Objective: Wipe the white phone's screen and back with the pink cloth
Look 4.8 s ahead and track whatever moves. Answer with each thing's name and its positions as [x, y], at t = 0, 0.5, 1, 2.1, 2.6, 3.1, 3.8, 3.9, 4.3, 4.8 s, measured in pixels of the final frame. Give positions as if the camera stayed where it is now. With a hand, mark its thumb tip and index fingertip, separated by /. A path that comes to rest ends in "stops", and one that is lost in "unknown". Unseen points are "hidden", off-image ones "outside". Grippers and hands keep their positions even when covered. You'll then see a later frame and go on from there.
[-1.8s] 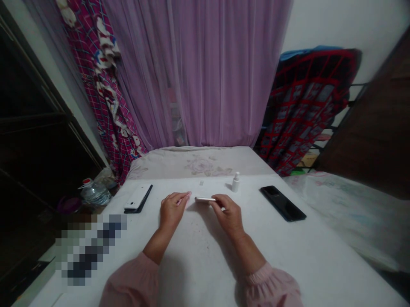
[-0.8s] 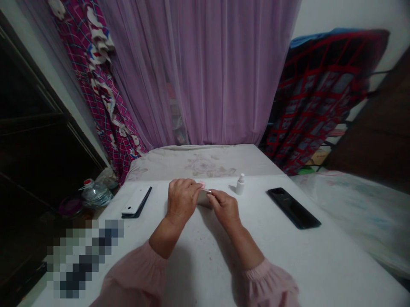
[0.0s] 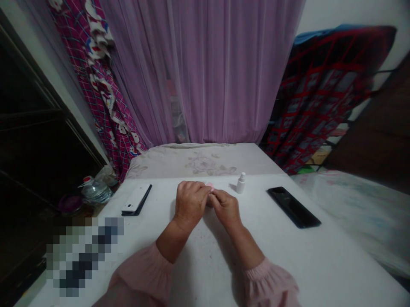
white phone with rose-gold back: [209, 199] [205, 196] [211, 212] [206, 229] [203, 225] stops
small pink cloth: [211, 187] [190, 186] [181, 198] [193, 222] [221, 234] [221, 223] [223, 223] [223, 226] [221, 217] [225, 230]
left hand: [210, 190]/[211, 190] [189, 189]/[191, 188] [181, 200]/[184, 198] [193, 221]/[194, 218] [223, 235]/[223, 236] [220, 224]/[222, 225] [218, 223]/[223, 225] [219, 225]/[223, 227] [219, 216]/[221, 216] [223, 229]/[226, 233]
right hand: [211, 193]/[205, 192] [212, 194]/[209, 192] [227, 203]/[228, 203] [220, 245]/[221, 218] [221, 243]/[220, 217] stops

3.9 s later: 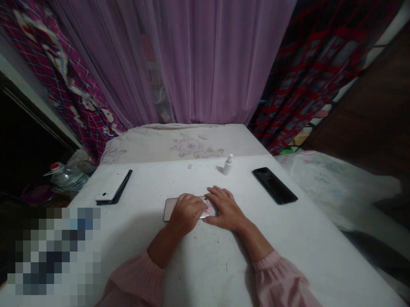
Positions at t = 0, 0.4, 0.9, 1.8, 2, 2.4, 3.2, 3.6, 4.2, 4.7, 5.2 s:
small pink cloth: [208, 207] [206, 199] [210, 211] [206, 211] [197, 202] [205, 201] [206, 203] [189, 195] [202, 196] [184, 197] [181, 192]
left hand: [204, 207]/[208, 208] [204, 199]/[207, 198] [208, 211]/[211, 214] [201, 210]/[205, 211] [195, 203]/[198, 203] [202, 202]/[206, 202] [202, 204]/[206, 203] [188, 197]/[190, 196] [199, 195]/[202, 196] [182, 197]/[185, 198] [180, 193]/[184, 192]

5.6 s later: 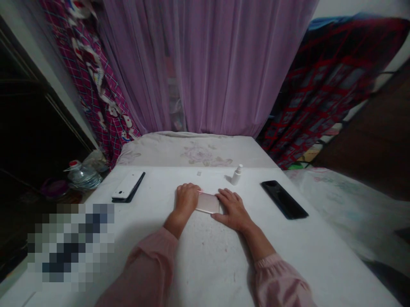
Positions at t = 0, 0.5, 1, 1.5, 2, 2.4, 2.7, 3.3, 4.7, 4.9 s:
white phone with rose-gold back: [204, 202] [204, 203] [203, 202] [204, 204] [201, 201] [201, 200] [201, 202] [202, 200] [195, 198] [196, 197]
small pink cloth: [199, 189] [198, 192] [190, 189] [201, 197] [187, 192] [189, 193] [187, 194] [191, 192] [180, 192] [185, 191]
left hand: [199, 190]/[202, 192] [197, 192]/[200, 192] [189, 190]/[192, 190] [199, 198]/[203, 197] [185, 194]/[188, 192] [186, 195]/[190, 193] [184, 196]/[190, 194] [190, 195]/[194, 193] [179, 193]/[182, 192] [184, 194]/[187, 192]
right hand: [212, 216]/[215, 196] [213, 215]/[215, 196] [213, 215]/[215, 196] [213, 215]/[215, 196] [212, 213]/[212, 194] [210, 211]/[210, 192] [211, 211]/[210, 193] [210, 210]/[209, 193] [207, 208]/[207, 191] [206, 207]/[206, 190]

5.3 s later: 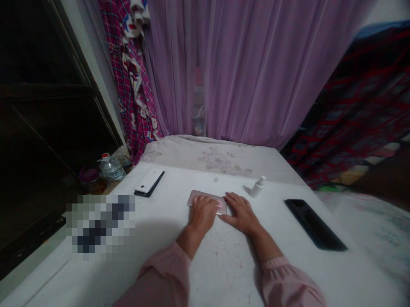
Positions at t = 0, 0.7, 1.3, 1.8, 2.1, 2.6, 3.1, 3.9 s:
white phone with rose-gold back: [209, 201] [210, 202] [213, 203] [213, 203] [215, 203] [217, 197] [213, 193] [212, 192]
small pink cloth: [218, 205] [221, 203] [206, 196] [201, 193] [206, 193] [216, 192] [209, 193] [220, 199]
left hand: [216, 207]/[219, 205] [217, 206]/[220, 205] [205, 199]/[208, 198] [201, 196]/[204, 194] [206, 195]/[208, 195] [214, 193]/[217, 193] [206, 194]/[210, 193] [218, 200]/[220, 199]
right hand: [221, 216]/[223, 198] [221, 216]/[223, 198] [222, 215]/[223, 197] [222, 215]/[224, 197] [222, 214]/[224, 197] [221, 206]/[223, 192] [221, 204]/[224, 191] [221, 203]/[224, 189]

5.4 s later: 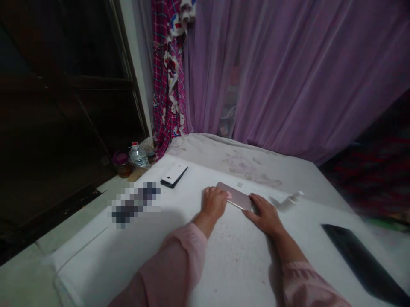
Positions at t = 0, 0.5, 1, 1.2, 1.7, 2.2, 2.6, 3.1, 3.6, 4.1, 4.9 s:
small pink cloth: [229, 196] [234, 201] [219, 189] [221, 188] [219, 188] [227, 194] [216, 186] [232, 196] [227, 192] [229, 200] [233, 197]
left hand: [226, 198]/[230, 198] [231, 203]/[234, 202] [219, 190]/[220, 190] [219, 189]/[221, 188] [220, 189]/[220, 189] [225, 195]/[226, 195] [216, 186]/[216, 185] [230, 196]/[231, 197] [225, 195]/[227, 195] [225, 199]/[228, 200] [229, 197]/[231, 198]

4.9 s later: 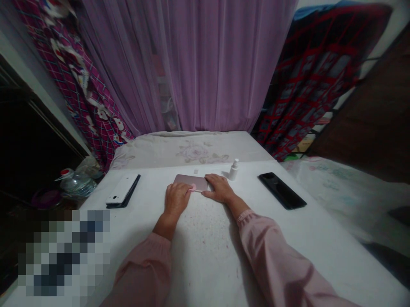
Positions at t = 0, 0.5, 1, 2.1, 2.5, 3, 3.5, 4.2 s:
small pink cloth: [193, 187] [172, 185] [177, 187] [203, 189] [181, 186] [201, 191] [180, 186] [177, 186]
left hand: [189, 189]/[192, 189] [171, 185]/[172, 184] [175, 188]/[177, 187] [200, 192]/[203, 190] [180, 189]/[183, 188] [198, 193]/[202, 192] [179, 188]/[181, 187] [177, 188]/[179, 187]

